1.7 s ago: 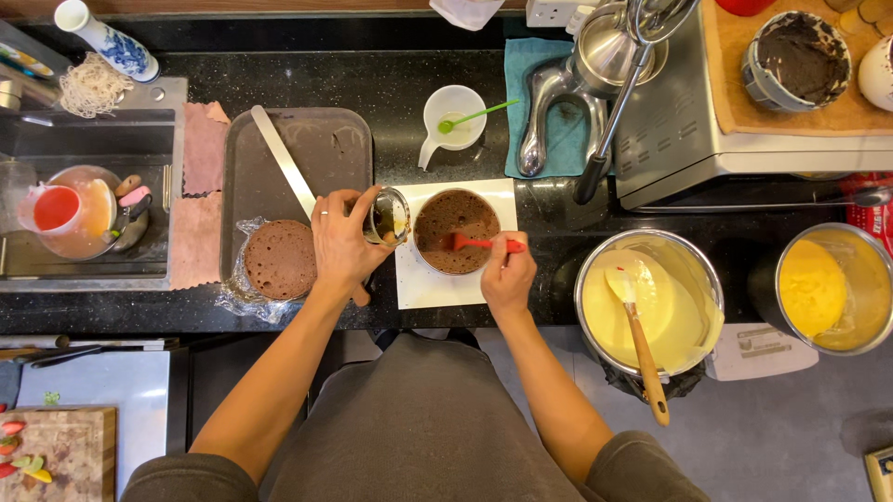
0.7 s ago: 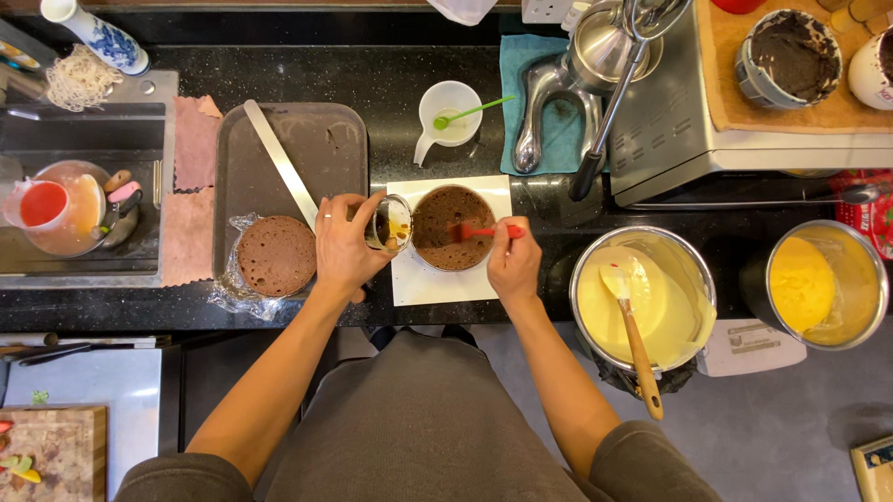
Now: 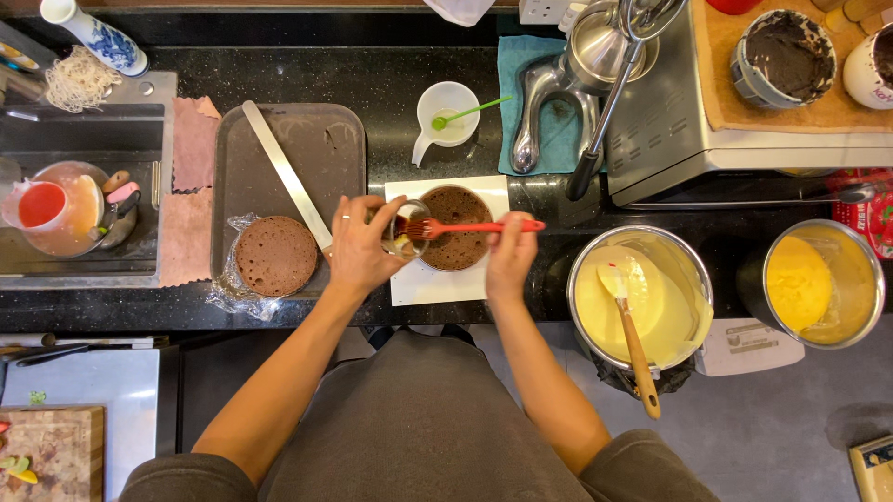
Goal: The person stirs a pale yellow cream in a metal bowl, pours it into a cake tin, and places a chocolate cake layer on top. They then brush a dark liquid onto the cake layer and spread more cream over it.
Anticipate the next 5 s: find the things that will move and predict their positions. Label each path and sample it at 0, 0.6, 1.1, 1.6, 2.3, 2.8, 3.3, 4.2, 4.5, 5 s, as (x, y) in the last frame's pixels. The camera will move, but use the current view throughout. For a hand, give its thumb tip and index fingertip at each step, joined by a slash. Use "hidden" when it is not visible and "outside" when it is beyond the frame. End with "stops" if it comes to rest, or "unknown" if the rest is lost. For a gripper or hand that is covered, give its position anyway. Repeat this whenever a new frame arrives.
small clear glass of dark syrup: (406, 229) (398, 225) (414, 236) (408, 230) (405, 227) (420, 232) (423, 230) (436, 234) (414, 223) (431, 231)
red silicone pastry brush: (474, 227) (492, 237) (477, 233) (503, 230) (501, 242) (495, 233) (509, 227) (473, 226) (499, 222) (469, 228)
left hand: (409, 247)/(405, 198) (399, 245)/(393, 196) (421, 252)/(416, 207) (408, 249)/(404, 201) (406, 246)/(400, 197) (418, 250)/(417, 201) (425, 246)/(423, 197) (434, 254)/(434, 204) (414, 244)/(408, 193) (432, 249)/(431, 198)
right hand: (517, 216)/(500, 223) (518, 229)/(505, 237) (515, 219)/(497, 228) (522, 223)/(513, 230) (536, 226)/(519, 236) (517, 227)/(504, 235) (554, 216)/(536, 224) (497, 211)/(481, 220) (518, 208)/(512, 217) (480, 222)/(470, 231)

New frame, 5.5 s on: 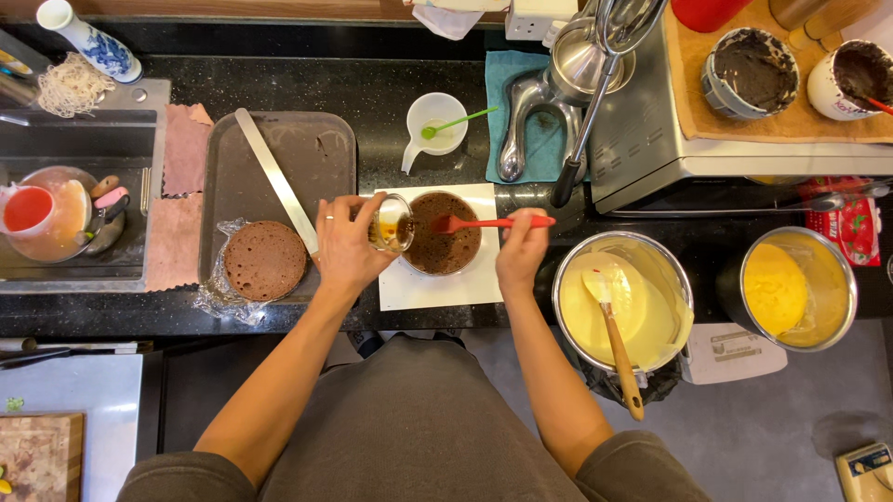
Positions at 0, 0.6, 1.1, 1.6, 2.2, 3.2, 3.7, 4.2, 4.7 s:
small clear glass of dark syrup: (392, 224) (419, 235) (396, 222) (425, 229) (409, 223) (400, 223) (422, 232) (405, 224) (413, 231)
red silicone pastry brush: (494, 223) (439, 234) (491, 222) (447, 227) (488, 217) (483, 231) (453, 222) (500, 223) (486, 219)
left hand: (395, 245)/(384, 194) (420, 252)/(417, 204) (397, 240)/(390, 191) (426, 248)/(424, 198) (409, 241)/(404, 192) (401, 240)/(396, 193) (423, 251)/(422, 202) (408, 243)/(400, 193) (415, 249)/(411, 200)
right hand: (527, 209)/(511, 218) (446, 224)/(439, 232) (506, 209)/(502, 219) (460, 216)/(451, 225) (494, 199)/(495, 208) (490, 209)/(489, 219) (466, 212)/(456, 223) (525, 196)/(515, 209) (507, 206)/(494, 218)

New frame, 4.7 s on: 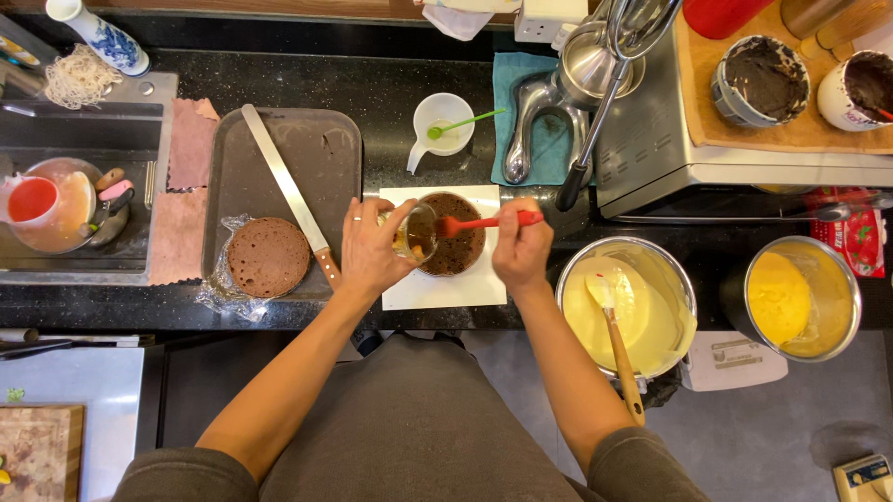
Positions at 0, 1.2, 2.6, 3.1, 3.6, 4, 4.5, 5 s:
red silicone pastry brush: (488, 222) (472, 221) (454, 222) (503, 223) (498, 218) (478, 217) (507, 213) (480, 222)
right hand: (510, 209)/(497, 220) (491, 212)/(480, 222) (465, 212)/(453, 224) (515, 207)/(511, 221) (523, 210)/(506, 219) (511, 197)/(492, 214) (523, 206)/(515, 215) (498, 216)/(487, 226)

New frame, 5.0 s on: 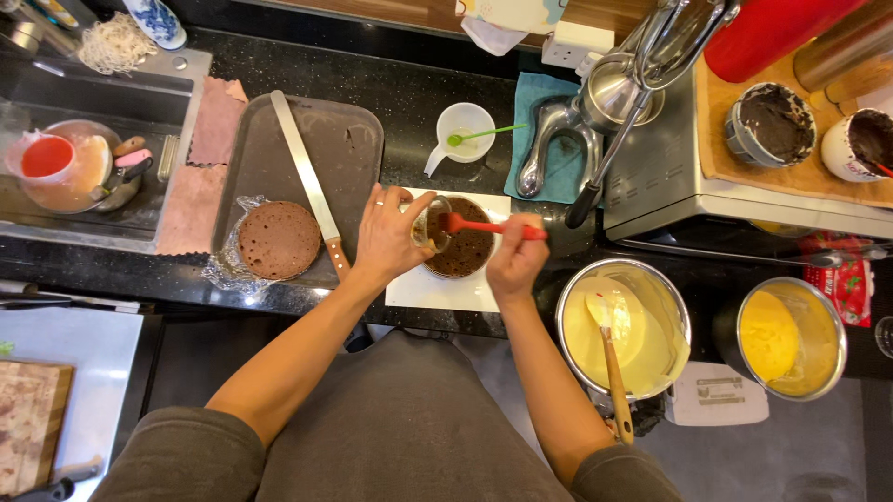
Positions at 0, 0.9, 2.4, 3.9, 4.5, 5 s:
small clear glass of dark syrup: (431, 223) (397, 213) (465, 214) (245, 135) stops
red silicone pastry brush: (491, 227) (489, 247) (515, 246) (253, 121) stops
metal bowl of pale yellow cream: (624, 328) (624, 328) (624, 328) (624, 328) (610, 316) (533, 256)
wooden-handled white spatula: (611, 363) (611, 363) (611, 363) (616, 364) (652, 344) (558, 204)
left hand: (430, 244)/(433, 194) (397, 237)/(392, 185) (438, 205)/(489, 194) (279, 186)/(298, 188) (555, 259)/(544, 284) (462, 172)/(443, 210)
right hand: (514, 220)/(501, 229) (510, 235)/(499, 245) (546, 241)/(530, 246) (631, 417)/(669, 447) (682, 384)/(692, 398) (622, 235)/(632, 236)

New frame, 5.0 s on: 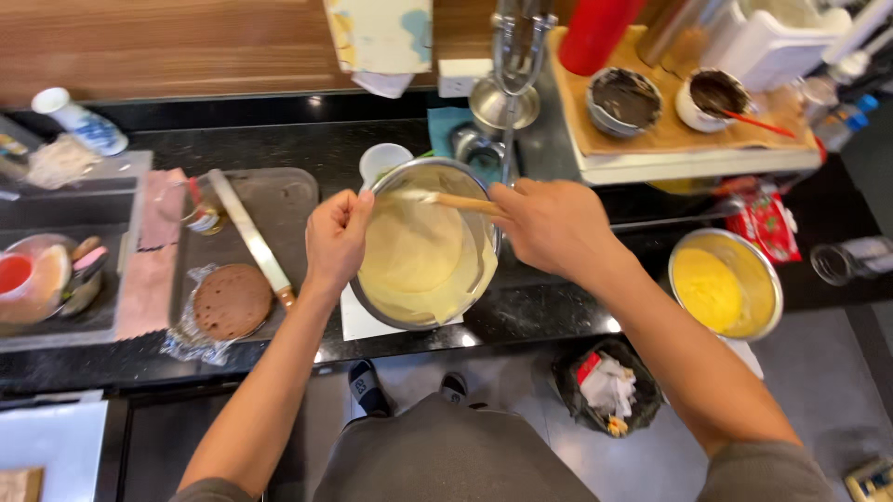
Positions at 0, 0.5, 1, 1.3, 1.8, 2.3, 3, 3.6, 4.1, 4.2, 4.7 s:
metal bowl of pale yellow cream: (424, 244) (343, 214) (338, 212) (342, 212) (353, 210) (360, 211) (337, 190) (308, 191) (333, 185) (328, 185) (265, 194)
wooden-handled white spatula: (453, 202) (391, 150) (430, 168) (430, 218) (435, 250) (445, 202) (438, 271) (449, 250) (432, 264) (433, 268) (442, 265)
left hand: (367, 194)/(360, 230) (324, 160)/(307, 193) (336, 161)/(309, 190) (341, 166)/(312, 194) (345, 166)/(317, 193) (355, 166)/(327, 194) (301, 146)/(290, 176) (254, 122)/(226, 160) (274, 137)/(264, 178) (267, 153)/(271, 191) (202, 220)/(235, 228)
right hand: (501, 212)/(510, 211) (447, 157)/(457, 153) (477, 191)/(493, 184) (471, 242)/(484, 244) (475, 271)/(490, 277) (480, 227)/(495, 233) (486, 288)/(500, 289) (489, 259)/(504, 259) (481, 269)/(496, 266) (479, 273)/(497, 273) (485, 291)/(498, 296)

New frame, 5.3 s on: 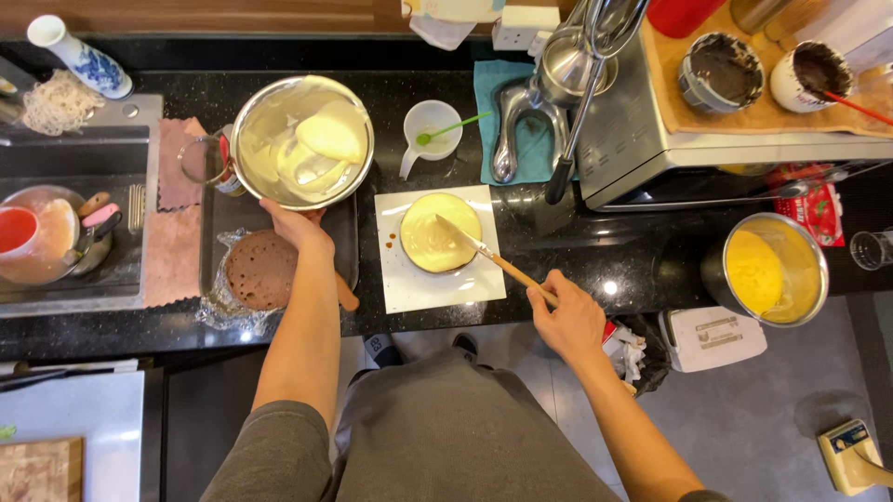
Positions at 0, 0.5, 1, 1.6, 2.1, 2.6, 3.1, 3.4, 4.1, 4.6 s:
wooden-handled white spatula: (495, 258) (501, 256) (506, 263) (510, 263) (501, 264) (488, 268) (491, 270) (488, 261) (490, 252) (364, 184)
left hand: (258, 191)/(276, 194) (319, 252)/(334, 262) (383, 303)/(381, 310) (392, 313)/(387, 318) (395, 316)/(391, 321) (395, 315)/(392, 320) (396, 315)/(392, 320) (392, 313)/(389, 318) (382, 305)/(379, 309) (385, 305)/(379, 304)
right hand: (530, 294)/(545, 298) (541, 284)/(555, 289) (553, 282)/(564, 287) (555, 283)/(566, 287) (529, 285)/(538, 299) (517, 296)/(524, 310) (529, 301)/(536, 312) (524, 298)/(535, 305) (528, 287)/(535, 303) (393, 205)/(402, 215)

